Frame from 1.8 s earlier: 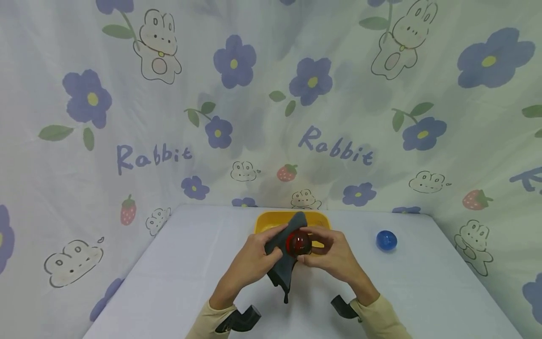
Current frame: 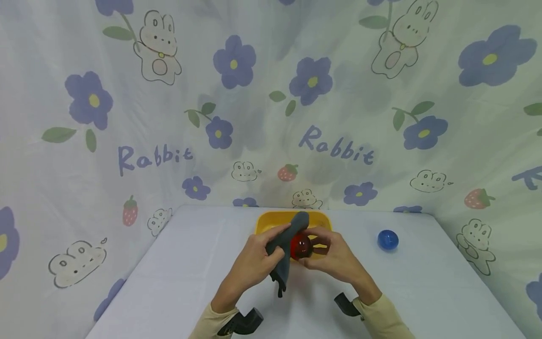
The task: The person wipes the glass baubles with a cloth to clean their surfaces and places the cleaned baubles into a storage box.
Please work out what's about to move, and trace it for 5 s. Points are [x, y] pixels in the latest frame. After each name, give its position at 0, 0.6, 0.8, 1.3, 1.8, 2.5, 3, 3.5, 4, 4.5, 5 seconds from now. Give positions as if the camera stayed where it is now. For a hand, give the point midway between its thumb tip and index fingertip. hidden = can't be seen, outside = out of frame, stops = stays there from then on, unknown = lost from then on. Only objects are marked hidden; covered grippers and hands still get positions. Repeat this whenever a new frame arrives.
red glass bauble: [301, 247] [298, 247] [299, 245] [305, 239] [307, 237] [303, 244] [299, 248] [300, 242] [305, 237] [306, 239] [303, 245]
right hand: [290, 250] [290, 251] [292, 249] [297, 242] [299, 238] [293, 248] [289, 252] [292, 245] [298, 239] [296, 240] [293, 248]

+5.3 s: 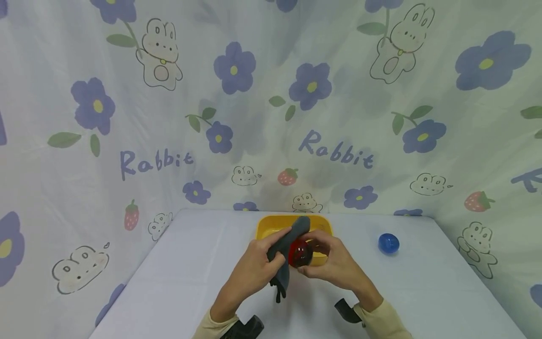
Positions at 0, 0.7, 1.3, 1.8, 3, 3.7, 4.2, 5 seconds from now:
red glass bauble: [300, 253] [301, 247] [305, 241] [307, 240] [300, 251] [304, 241] [308, 239] [302, 249]
right hand: [290, 256] [293, 250] [298, 243] [298, 242] [290, 255] [297, 244] [299, 240] [292, 252]

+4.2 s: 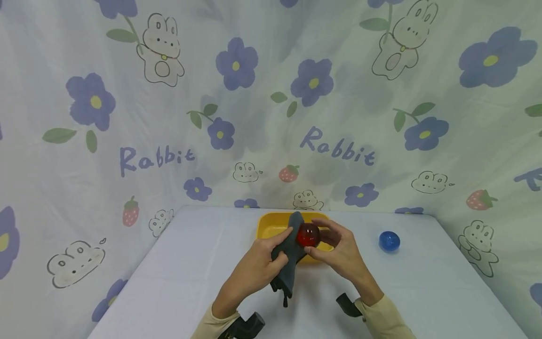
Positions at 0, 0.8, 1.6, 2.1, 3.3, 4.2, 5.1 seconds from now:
red glass bauble: [308, 236] [302, 246] [299, 248] [302, 240] [304, 243] [300, 245] [308, 234]
right hand: [300, 237] [292, 249] [291, 250] [296, 243] [293, 245] [290, 248] [300, 236]

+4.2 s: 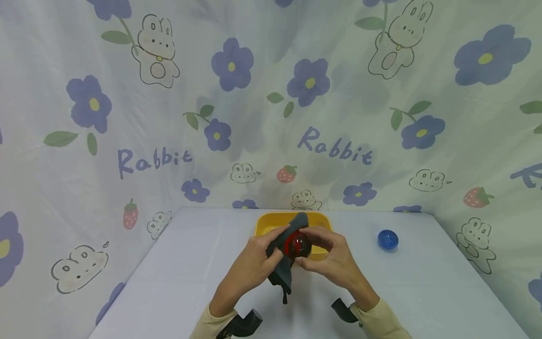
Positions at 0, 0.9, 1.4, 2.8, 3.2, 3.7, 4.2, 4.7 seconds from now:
red glass bauble: [298, 246] [306, 235] [306, 235] [297, 246] [300, 238] [305, 235] [302, 241] [296, 249]
right hand: [288, 248] [298, 236] [298, 236] [289, 248] [293, 241] [298, 236] [292, 242] [285, 251]

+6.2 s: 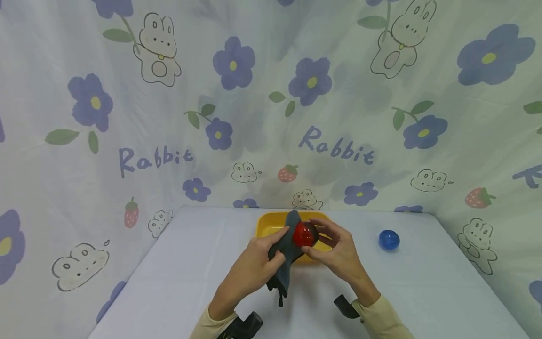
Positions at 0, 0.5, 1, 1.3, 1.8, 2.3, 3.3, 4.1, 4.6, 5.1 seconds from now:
red glass bauble: [305, 234] [304, 239] [297, 249] [296, 249] [300, 241] [303, 239] [297, 249] [296, 248] [300, 239] [302, 238]
right hand: [298, 236] [295, 241] [286, 251] [287, 252] [293, 243] [296, 240] [287, 250] [287, 251] [294, 241] [296, 240]

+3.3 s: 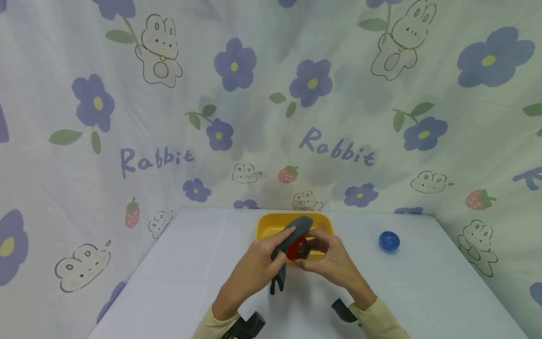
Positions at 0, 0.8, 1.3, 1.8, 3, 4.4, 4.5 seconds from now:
red glass bauble: [297, 250] [296, 249] [301, 239] [302, 239] [293, 251] [304, 239] [304, 239]
right hand: [287, 251] [288, 252] [295, 242] [296, 241] [285, 253] [296, 239] [295, 240]

